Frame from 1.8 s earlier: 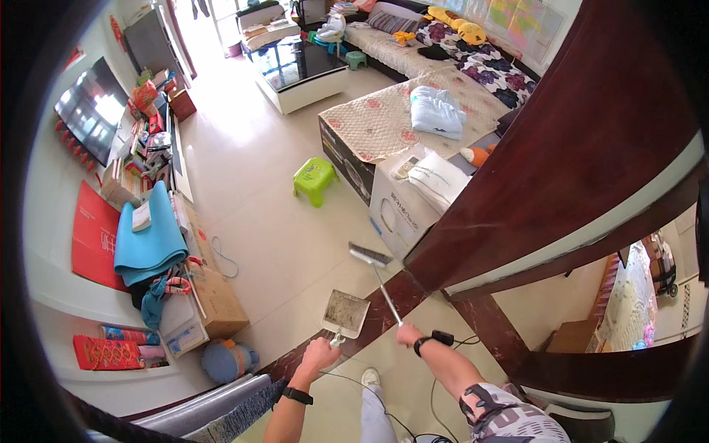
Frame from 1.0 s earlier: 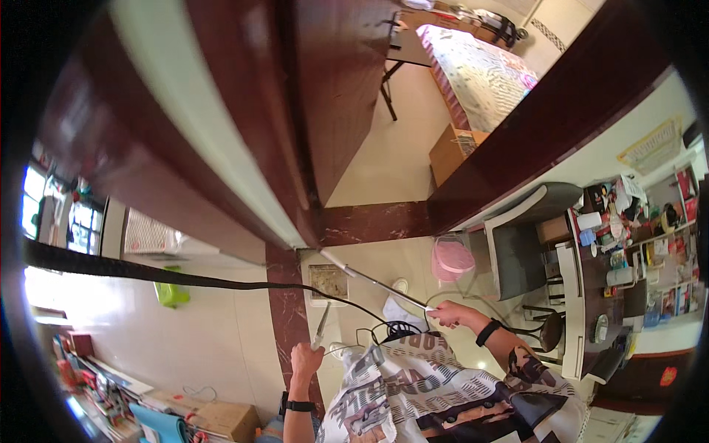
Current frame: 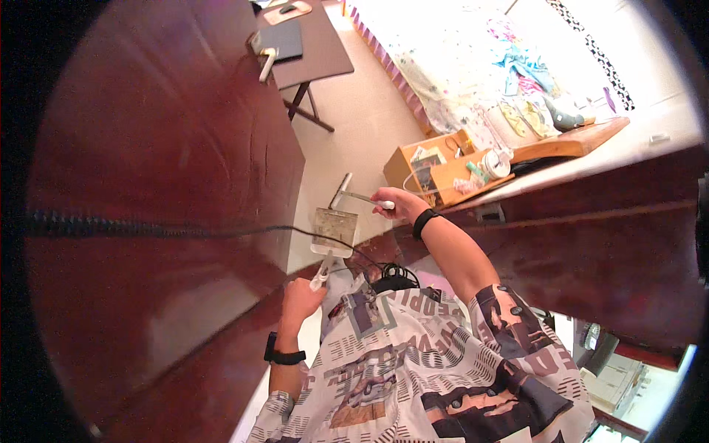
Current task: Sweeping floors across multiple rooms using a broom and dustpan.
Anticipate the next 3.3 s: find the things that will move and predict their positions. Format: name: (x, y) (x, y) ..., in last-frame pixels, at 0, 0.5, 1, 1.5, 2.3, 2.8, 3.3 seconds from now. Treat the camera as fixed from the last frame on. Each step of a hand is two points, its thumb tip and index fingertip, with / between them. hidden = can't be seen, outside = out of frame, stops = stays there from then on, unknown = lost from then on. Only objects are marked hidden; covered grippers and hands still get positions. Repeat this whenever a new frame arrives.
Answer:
broom with metal handle: (357, 196) (369, 86) (372, 32) (374, 21) (352, 19) outside outside
long-handled white dustpan: (333, 234) (362, 103) (374, 32) (377, 15) outside outside outside
left hand: (323, 290)/(314, 292) (351, 124)/(339, 135) (378, 47)/(369, 57) (380, 22)/(379, 29) outside outside outside
right hand: (374, 196)/(376, 200) (380, 92)/(379, 98) (385, 34)/(383, 40) (391, 30)/(393, 35) (368, 28)/(369, 33) outside outside

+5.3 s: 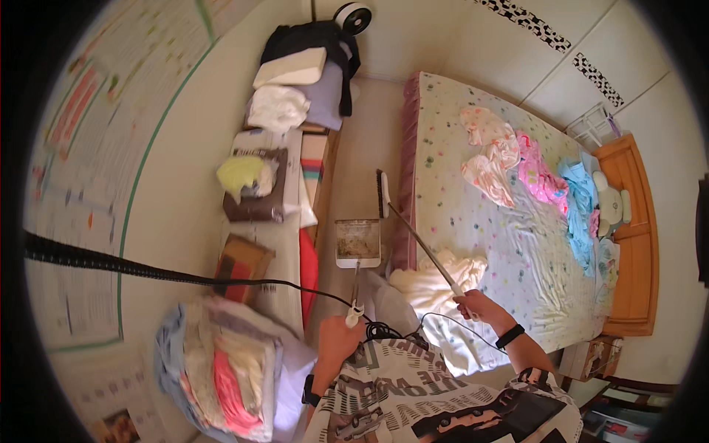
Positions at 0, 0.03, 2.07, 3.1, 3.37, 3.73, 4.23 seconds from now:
broom with metal handle: (412, 230) (412, 224) (435, 64) (391, 150) (396, 195) (387, 177) (376, 260)
long-handled white dustpan: (358, 244) (360, 233) (395, 61) (367, 135) (362, 178) (349, 233) (334, 325)
left hand: (359, 319)/(349, 326) (360, 306)/(349, 314) (359, 56)/(357, 58) (343, 170)/(337, 174) (333, 256)/(327, 258) (353, 331)/(349, 333) (362, 415)/(360, 417)
right hand: (454, 294)/(460, 303) (453, 286)/(460, 295) (428, 74)/(429, 76) (418, 181)/(421, 184) (431, 229)/(437, 235) (421, 209)/(431, 224) (406, 295)/(416, 299)

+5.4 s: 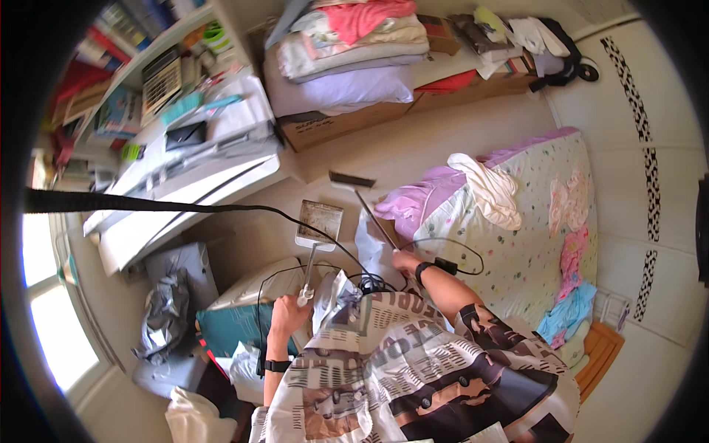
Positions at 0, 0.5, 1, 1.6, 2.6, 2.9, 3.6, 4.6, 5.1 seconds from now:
broom with metal handle: (370, 213) (349, 186) (394, 308) (401, 272) (408, 328) (413, 333) (425, 393) (420, 416) (425, 434)
long-handled white dustpan: (319, 226) (331, 272) (365, 311) (368, 338) (411, 374) (414, 389) (424, 438) outside outside
left hand: (307, 303)/(298, 305) (356, 336)/(351, 343) (378, 363)/(371, 366) (407, 390)/(400, 390) (467, 401)/(464, 399) (463, 420)/(459, 420) outside outside outside
right hand: (400, 264)/(403, 267) (377, 221)/(384, 229) (431, 328)/(441, 336) (421, 291)/(430, 300) (445, 321)/(453, 324) (450, 327)/(457, 331) (453, 385)/(461, 387) (449, 416)/(456, 414) (455, 438)/(463, 435)

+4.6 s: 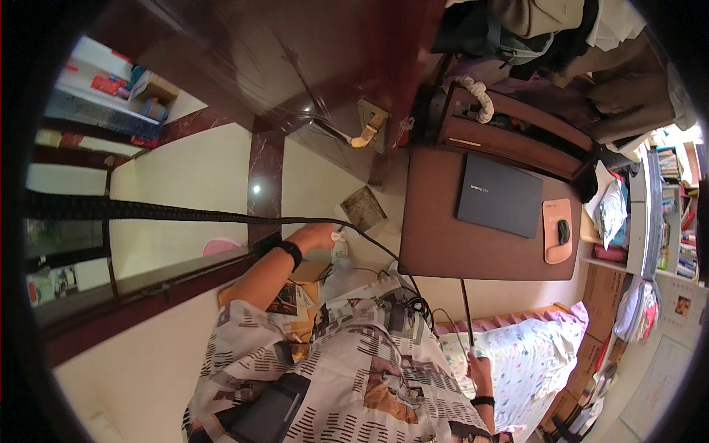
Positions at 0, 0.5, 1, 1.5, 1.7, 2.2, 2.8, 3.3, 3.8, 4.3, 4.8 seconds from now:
broom with metal handle: (466, 310) (424, 311) (395, 272) (393, 257) (397, 261) (384, 215) (382, 191) (388, 227) (399, 300) (430, 330) (457, 315)
long-handled white dustpan: (362, 210) (332, 218) (324, 223) (331, 230) (331, 230) (331, 230) (331, 230) (331, 230) (331, 230) (330, 224) (374, 252)
dark red wooden door with brass handle: (294, 72) (294, 72) (294, 72) (261, 37) (259, 46) (242, 180) (260, 202) (266, 172) (287, 97) (326, 96) (326, 96)
left hand: (328, 247)/(324, 242) (278, 242)/(276, 235) (256, 242)/(252, 224) (338, 164)/(348, 127) (324, 181)/(332, 146) (280, 241)/(260, 212) (273, 249)/(264, 233) (287, 236)/(274, 210) (280, 218)/(278, 169) (247, 240)/(239, 238) (279, 247)/(271, 235)
right hand: (469, 353)/(468, 363) (436, 368)/(436, 379) (409, 337)/(405, 343) (390, 311)/(389, 320) (388, 302)/(389, 308) (372, 266)/(378, 270) (366, 232)/(366, 234) (383, 279)/(387, 281) (402, 354)/(406, 355) (407, 387)/(407, 396) (416, 318)/(413, 322)

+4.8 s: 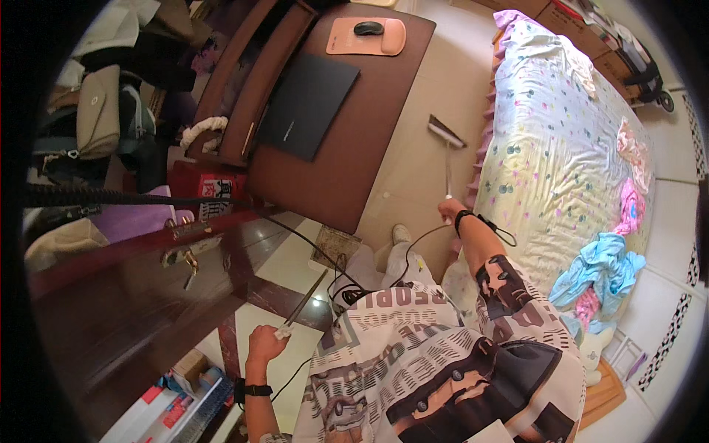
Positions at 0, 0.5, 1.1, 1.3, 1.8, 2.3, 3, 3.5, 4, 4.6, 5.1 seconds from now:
broom with metal handle: (449, 166) (389, 252) (395, 236) (378, 249) (307, 308) (320, 326) (273, 360) (308, 364) (260, 377) (265, 420) (285, 441)
long-handled white dustpan: (333, 249) (317, 250) (304, 263) (307, 266) (286, 285) (286, 304) (263, 325) (271, 337) (276, 344) (280, 368) (314, 428)
left hand: (288, 338)/(279, 339) (261, 295)/(259, 294) (250, 305)/(245, 300) (248, 309)/(242, 305) (247, 318)/(242, 313) (235, 345)/(231, 341) (232, 351)/(229, 348) (228, 356)/(224, 350) (236, 354)/(232, 350) (251, 381)/(250, 377) outside/(293, 441)
right hand: (438, 213)/(441, 218) (404, 310)/(409, 313) (374, 277)/(372, 284) (352, 291)/(355, 295) (293, 345)/(299, 345) (304, 354)/(308, 355) (272, 386)/(276, 384) (286, 374)/(288, 374) (249, 389)/(251, 388) (236, 412)/(230, 407) (264, 428)/(259, 425)

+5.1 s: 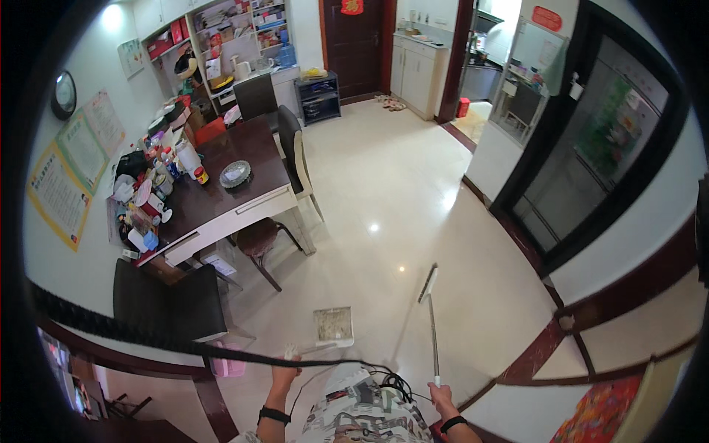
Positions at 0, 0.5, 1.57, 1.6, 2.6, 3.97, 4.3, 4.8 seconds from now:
broom with metal handle: (433, 327) (473, 248) (351, 122) (346, 122) (333, 126) (340, 120) (307, 125) (312, 128)
long-handled white dustpan: (333, 327) (389, 181) (352, 131) (349, 132) (342, 148) (340, 147) (340, 148) (343, 153)
left hand: (299, 356)/(298, 361) (379, 202)/(376, 211) (375, 135)/(378, 141) (374, 134)/(379, 140) (382, 127)/(386, 125) (375, 126)/(384, 125) stops
right hand: (429, 384)/(433, 393) (477, 294)/(483, 303) (378, 112)/(382, 112) (370, 111)/(374, 111) (348, 97)/(348, 96) (363, 92)/(365, 91) (323, 115)/(327, 115) (332, 111)/(333, 110)

